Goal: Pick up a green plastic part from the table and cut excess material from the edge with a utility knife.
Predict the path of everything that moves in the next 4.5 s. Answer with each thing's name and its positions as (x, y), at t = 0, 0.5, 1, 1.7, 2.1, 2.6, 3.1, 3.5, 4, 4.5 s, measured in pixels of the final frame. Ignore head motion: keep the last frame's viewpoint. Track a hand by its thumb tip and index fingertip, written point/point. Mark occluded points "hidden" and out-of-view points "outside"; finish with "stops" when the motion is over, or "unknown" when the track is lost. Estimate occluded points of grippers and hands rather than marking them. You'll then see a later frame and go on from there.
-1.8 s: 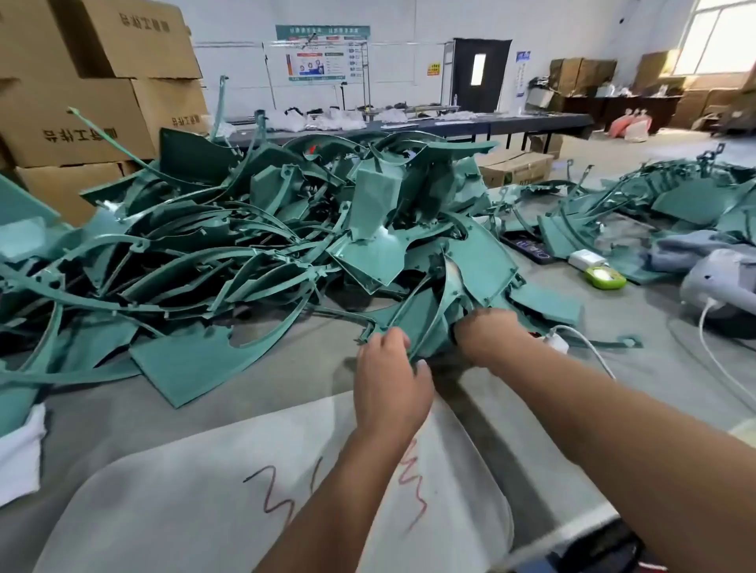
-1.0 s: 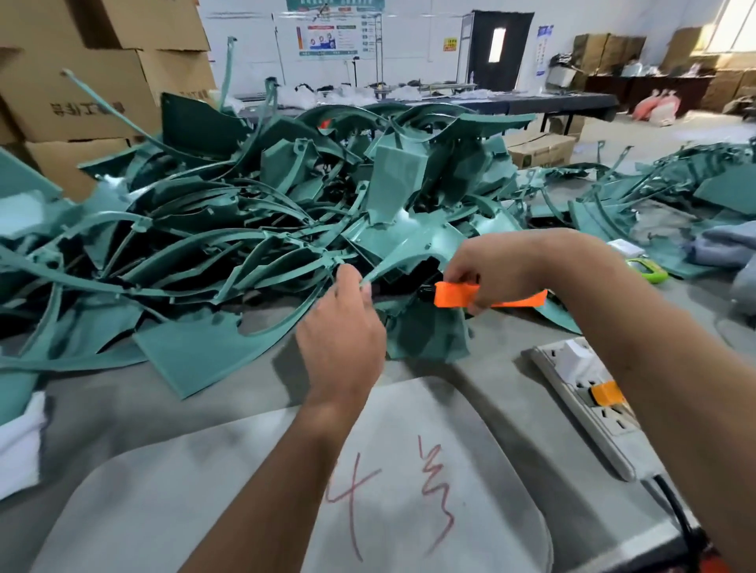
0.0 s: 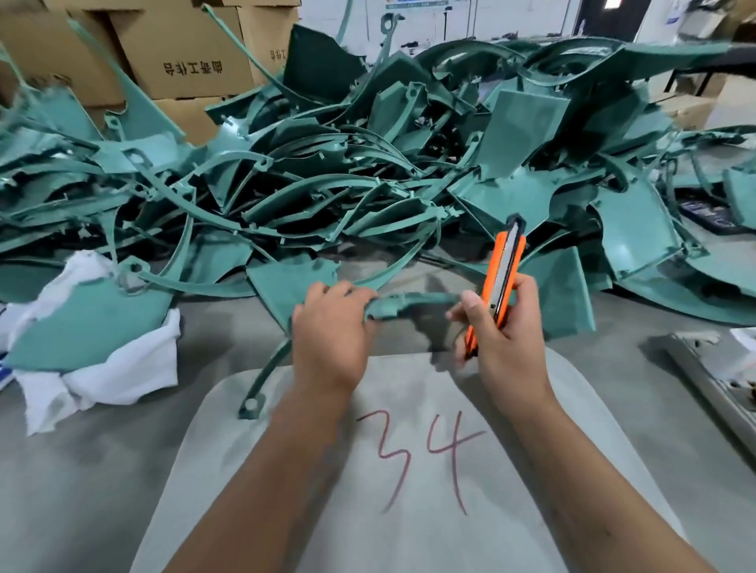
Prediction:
green plastic part with a long curved arm: (396, 306) (365, 301) (371, 326) (359, 296) (352, 305) (339, 305) (339, 307) (343, 307) (336, 300) (340, 307)
orange and black utility knife: (496, 287) (464, 284) (464, 290) (473, 301) (463, 313) (430, 308) (424, 314) (425, 310) (432, 311) (438, 307)
left hand: (378, 308)/(372, 295) (346, 296)/(319, 284) (339, 353)/(336, 330) (344, 307)/(343, 307) (336, 318)/(340, 328) (321, 314)/(328, 306) (323, 318)/(332, 306) (322, 321)/(333, 311) (308, 315)/(314, 300) (312, 320)/(317, 313)
right hand: (469, 294)/(487, 292) (458, 308)/(448, 295) (461, 295)/(455, 307) (467, 299)/(469, 304) (452, 293)/(450, 309) (435, 313)/(425, 313) (424, 321)/(414, 316) (428, 319)/(420, 309) (435, 319)/(424, 311) (442, 313)/(434, 305)

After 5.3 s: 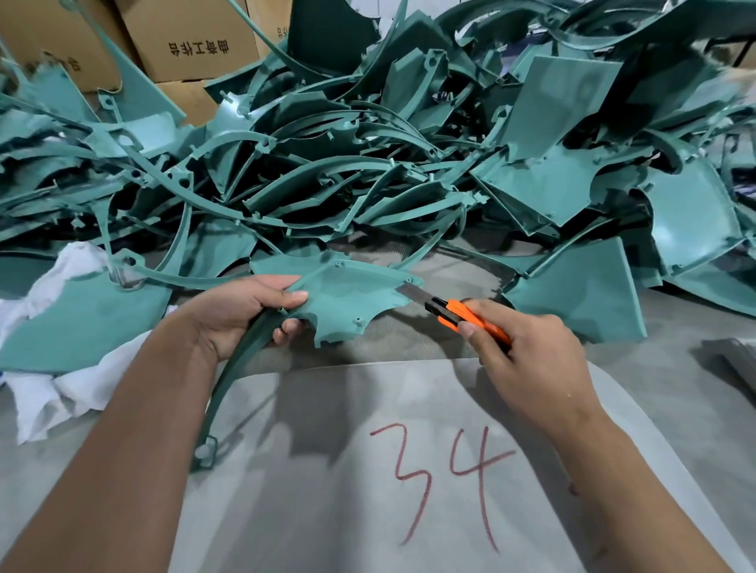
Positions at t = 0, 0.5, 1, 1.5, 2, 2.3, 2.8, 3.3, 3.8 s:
green plastic part with a long curved arm: (340, 295) (343, 304) (330, 304) (349, 301) (363, 300) (364, 301) (366, 304) (367, 300) (400, 349)
orange and black utility knife: (461, 318) (478, 316) (459, 307) (448, 296) (463, 297) (456, 297) (473, 298) (484, 295) (477, 333)
left hand: (308, 304)/(331, 299) (309, 314)/(331, 309) (315, 310)/(320, 318) (324, 336)/(330, 333) (330, 334)/(331, 334) (327, 333)/(331, 334) (332, 347)/(336, 334) (335, 329)/(330, 338) (408, 326)/(377, 318)
right hand: (469, 321)/(456, 312) (484, 316)/(471, 303) (464, 311)/(457, 308) (456, 304)/(447, 301) (469, 301)/(459, 302) (463, 303)/(453, 298) (482, 300)/(471, 298) (493, 297)/(481, 303) (433, 358)/(463, 363)

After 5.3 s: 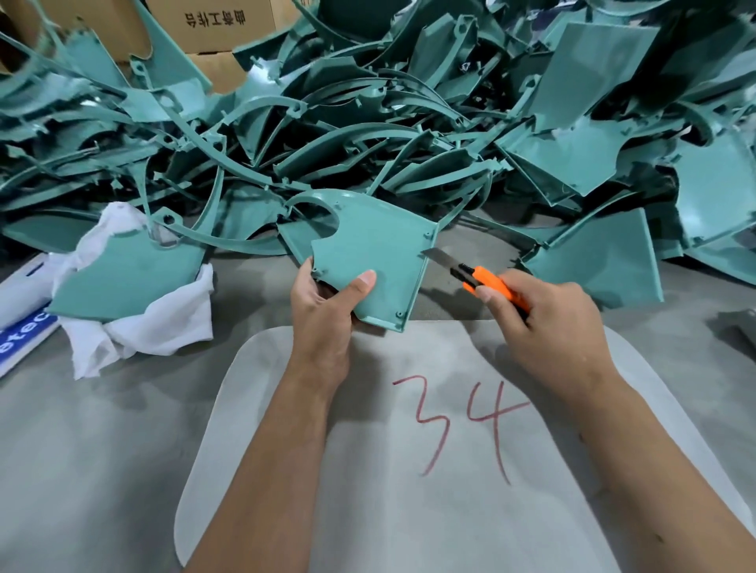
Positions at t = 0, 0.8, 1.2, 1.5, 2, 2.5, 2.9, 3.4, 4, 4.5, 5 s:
green plastic part with a long curved arm: (371, 253) (369, 259) (366, 257) (370, 262) (359, 256) (352, 272) (356, 279) (345, 290) (352, 296) (350, 299) (371, 341)
orange and black utility knife: (483, 282) (472, 289) (449, 314) (481, 283) (478, 275) (497, 267) (468, 298) (485, 288) (456, 315) (462, 321) (516, 263)
left hand: (373, 278)/(351, 257) (369, 286)/(347, 255) (366, 285)/(348, 256) (366, 288)/(352, 254) (350, 279)/(348, 253) (337, 294)/(332, 261) (337, 297)/(348, 269) (319, 308)/(336, 279) (325, 293)/(340, 277) (325, 288)/(339, 261) (355, 323)/(373, 296)
right hand: (485, 288)/(501, 312) (471, 291)/(486, 309) (448, 316)/(465, 328) (476, 285)/(493, 308) (473, 277)/(494, 304) (494, 269)/(517, 301) (470, 296)/(486, 318) (483, 287)/(497, 313) (450, 310)/(466, 332) (454, 314)/(472, 337) (511, 259)/(536, 299)

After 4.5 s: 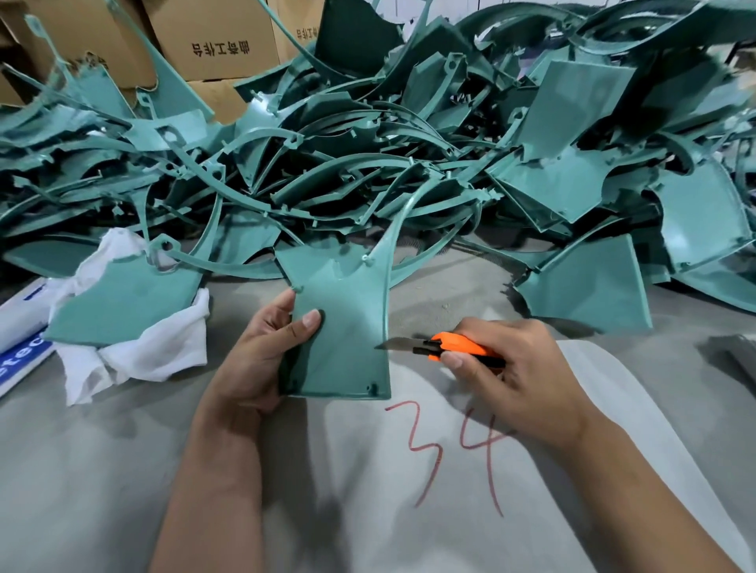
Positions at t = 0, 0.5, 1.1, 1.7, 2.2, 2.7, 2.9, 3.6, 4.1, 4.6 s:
green plastic part with a long curved arm: (343, 326) (363, 367) (349, 349) (362, 357) (347, 373) (346, 371) (343, 356) (342, 380) (354, 370) (365, 312)
orange and black utility knife: (452, 348) (505, 290) (469, 320) (504, 302) (515, 291) (544, 284) (466, 331) (522, 285) (566, 261) (540, 311)
left hand: (318, 315)/(333, 288) (347, 350)/(365, 322) (333, 335)/(354, 312) (342, 349)/(361, 318) (322, 360)/(343, 328) (325, 358)/(345, 330) (329, 339)/(345, 317) (318, 365)/(346, 338) (335, 361)/(353, 334) (270, 276)/(318, 274)
right hand: (445, 342)/(463, 364) (500, 286)/(526, 326) (465, 316)/(489, 346) (496, 300)/(512, 329) (512, 293)/(536, 329) (547, 279)/(565, 324) (462, 326)/(483, 350) (520, 283)/(538, 324) (524, 266)/(541, 296) (509, 275)/(507, 291)

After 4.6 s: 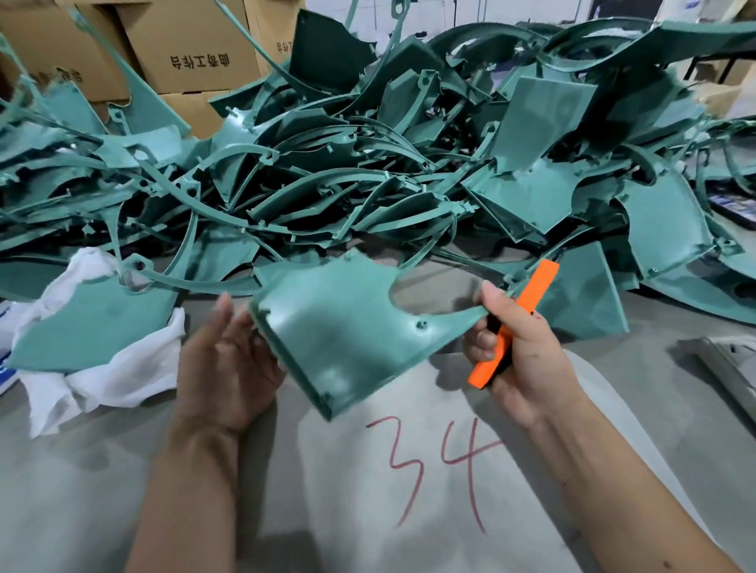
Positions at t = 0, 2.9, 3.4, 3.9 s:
green plastic part with a long curved arm: (343, 328) hidden hidden (330, 358)
orange and black utility knife: (514, 323) (438, 331) (492, 307) (426, 334)
right hand: (483, 288)/(482, 303) (440, 334)/(448, 339) (499, 312)/(500, 316) (429, 337)/(429, 333)

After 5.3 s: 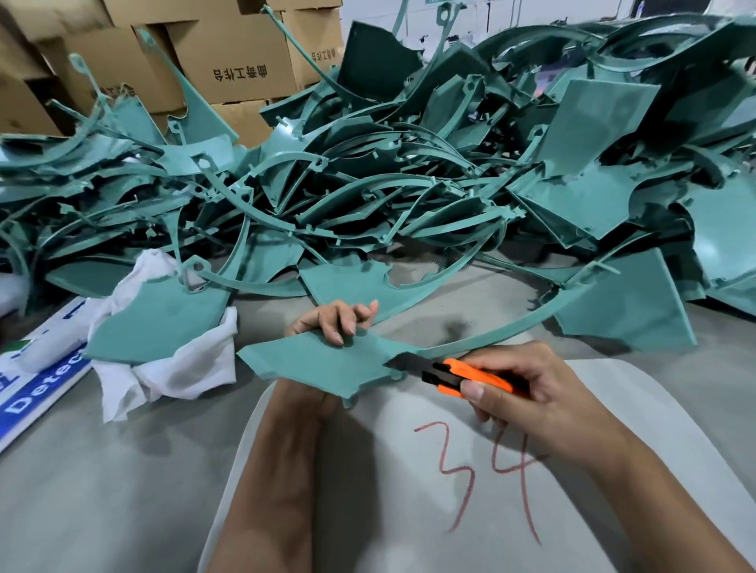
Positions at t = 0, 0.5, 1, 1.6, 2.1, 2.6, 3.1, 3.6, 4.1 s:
green plastic part with a long curved arm: hidden hidden (343, 358) (342, 347) (345, 347) (344, 346) (341, 338) (360, 338) (359, 334)
orange and black utility knife: (461, 377) (455, 358) (457, 356) (461, 354) (464, 352) (474, 346) (447, 361) (428, 358) (433, 358)
right hand: (462, 380)/(454, 391) (454, 363)/(465, 389) (458, 362)/(469, 381) (468, 363)/(467, 376) (470, 359)/(464, 369) (475, 349)/(476, 366) (450, 361)/(449, 367) (437, 361)/(436, 361) (440, 363)/(451, 378)

